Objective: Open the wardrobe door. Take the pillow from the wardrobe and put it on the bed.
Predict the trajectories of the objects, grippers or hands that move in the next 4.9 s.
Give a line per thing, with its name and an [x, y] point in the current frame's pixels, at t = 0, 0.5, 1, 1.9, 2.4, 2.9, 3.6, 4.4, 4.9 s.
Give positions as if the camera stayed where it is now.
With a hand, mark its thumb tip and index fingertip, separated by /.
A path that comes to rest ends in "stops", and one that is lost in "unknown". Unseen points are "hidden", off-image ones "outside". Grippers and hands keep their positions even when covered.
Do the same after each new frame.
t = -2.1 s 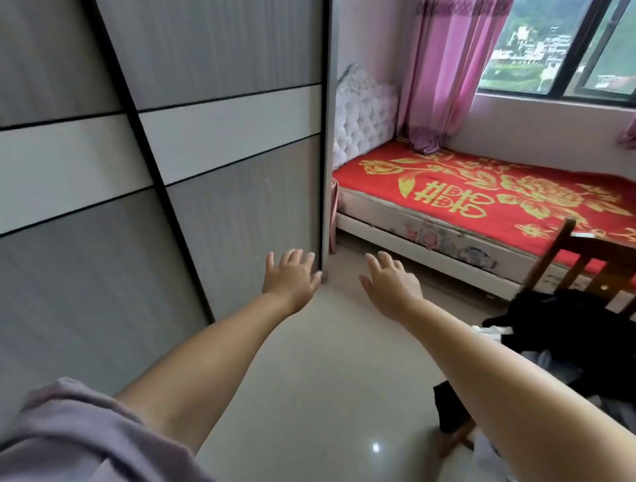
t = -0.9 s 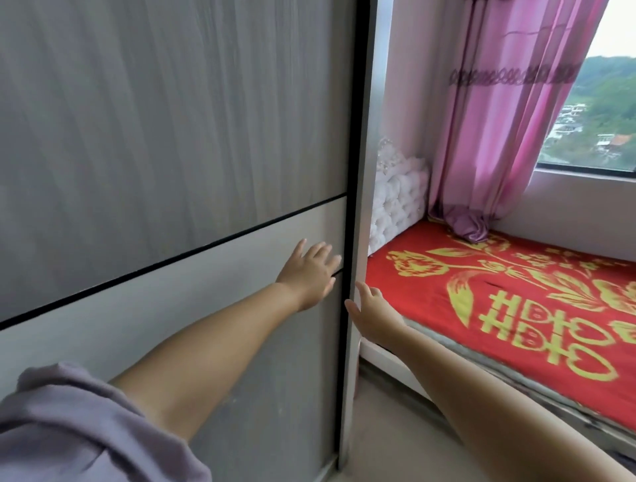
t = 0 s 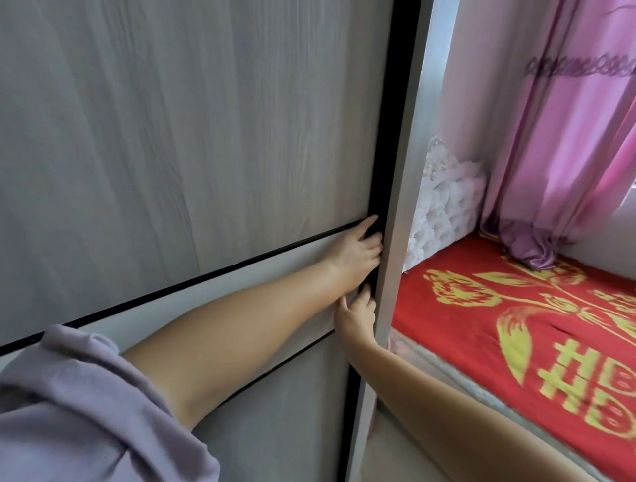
gray sliding wardrobe door with white stripe: [204, 258] [91, 330] outside hidden hidden hidden hidden hidden hidden
blue pillow with butterfly: hidden hidden hidden hidden hidden hidden hidden [201, 457] [203, 479]
left hand: [366, 265]/[375, 249] [290, 298]/[308, 273] [73, 392]/[92, 372] outside outside outside/[163, 480] [173, 431]/[168, 405] [170, 459]/[163, 451] [168, 478]/[169, 456]
right hand: [340, 289]/[367, 282] [291, 315]/[304, 308] [97, 422]/[123, 407] outside outside [231, 465]/[228, 420] [211, 407]/[211, 383] [215, 435]/[216, 419] [222, 455]/[230, 440]

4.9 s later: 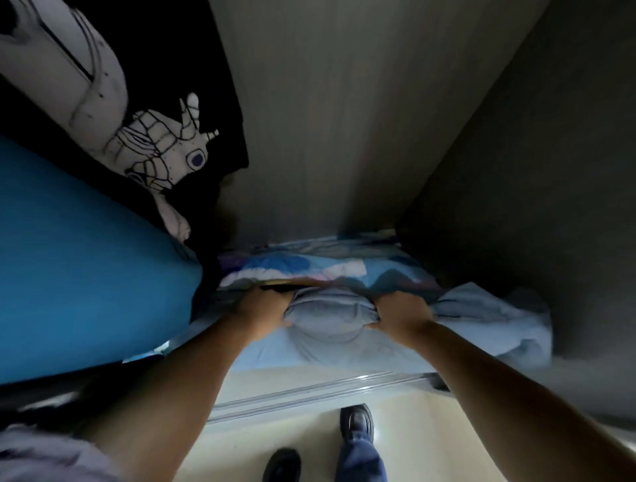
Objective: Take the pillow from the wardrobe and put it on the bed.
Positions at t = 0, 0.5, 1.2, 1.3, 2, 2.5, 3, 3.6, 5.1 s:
blue pillow with butterfly: [333, 333] [378, 451] hidden hidden hidden hidden hidden outside outside
left hand: [294, 310]/[298, 283] [329, 410]/[329, 374] unknown
right hand: [363, 321]/[373, 303] [453, 476]/[475, 446] unknown

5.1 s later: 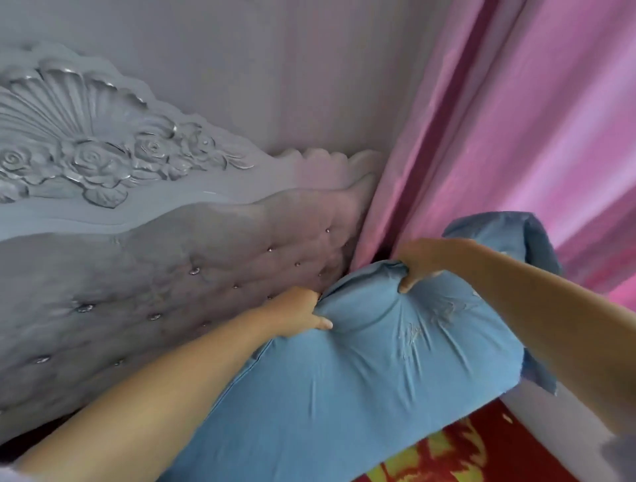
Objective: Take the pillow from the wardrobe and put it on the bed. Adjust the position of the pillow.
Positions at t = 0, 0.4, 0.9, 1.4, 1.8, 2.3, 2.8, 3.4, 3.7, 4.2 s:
blue pillow with butterfly: [363, 368] [338, 350] [328, 354] [328, 353] [318, 360] stops
left hand: [332, 325]/[311, 320] [319, 299]/[307, 291] [306, 324]/[295, 303] [305, 331]/[294, 309] [278, 293]/[273, 292] [115, 297]/[112, 297] [228, 309]/[225, 301] [175, 460]/[172, 434] outside outside
right hand: [397, 293]/[416, 275] [362, 284]/[366, 271] [349, 320]/[348, 302] [345, 321]/[344, 306] [322, 276]/[325, 277] [241, 306]/[253, 304] [297, 321]/[313, 308] [355, 476]/[344, 428] [61, 471]/[91, 422] outside/[49, 404]

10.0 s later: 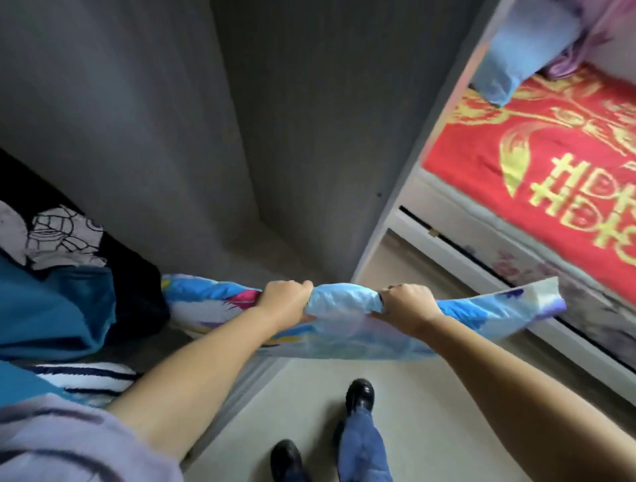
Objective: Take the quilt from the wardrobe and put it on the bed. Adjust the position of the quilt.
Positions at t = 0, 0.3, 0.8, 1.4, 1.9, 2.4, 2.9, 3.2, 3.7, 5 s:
multicolored folded quilt: [343, 326] [441, 340] outside outside [620, 66] [504, 66] [436, 92] [437, 99] [444, 105] [445, 115]
left hand: [312, 310]/[301, 295] [423, 316]/[405, 296] outside outside [622, 41]/[594, 42] [508, 42]/[490, 46] [414, 76]/[404, 77] [410, 83]/[400, 75] [415, 77]/[410, 69] [434, 115]/[427, 109]
right hand: [364, 310]/[378, 302] [480, 327]/[497, 318] outside outside outside [524, 23]/[526, 21] [442, 62]/[434, 53] [465, 103]/[469, 99] [476, 119]/[477, 117] [463, 126]/[462, 119]

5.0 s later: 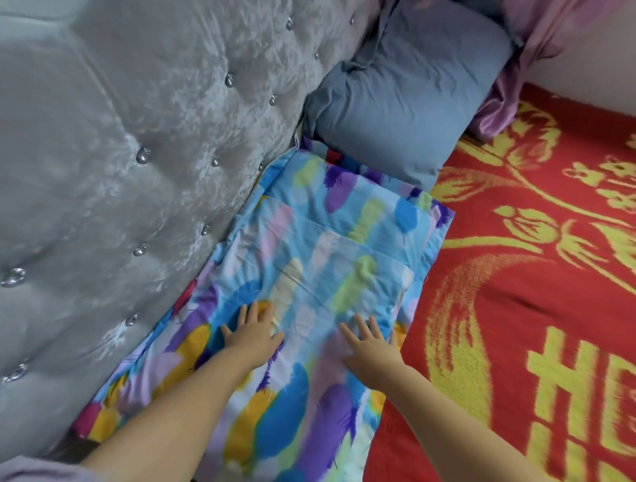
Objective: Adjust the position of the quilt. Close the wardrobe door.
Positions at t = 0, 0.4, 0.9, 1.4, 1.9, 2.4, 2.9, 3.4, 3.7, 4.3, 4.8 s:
multicolored folded quilt: [303, 323] [322, 345] stops
left hand: [280, 330]/[271, 304] [327, 181]/[319, 180] [610, 123]/[521, 98] unknown
right hand: [342, 354]/[341, 320] [449, 218]/[454, 192] outside unknown

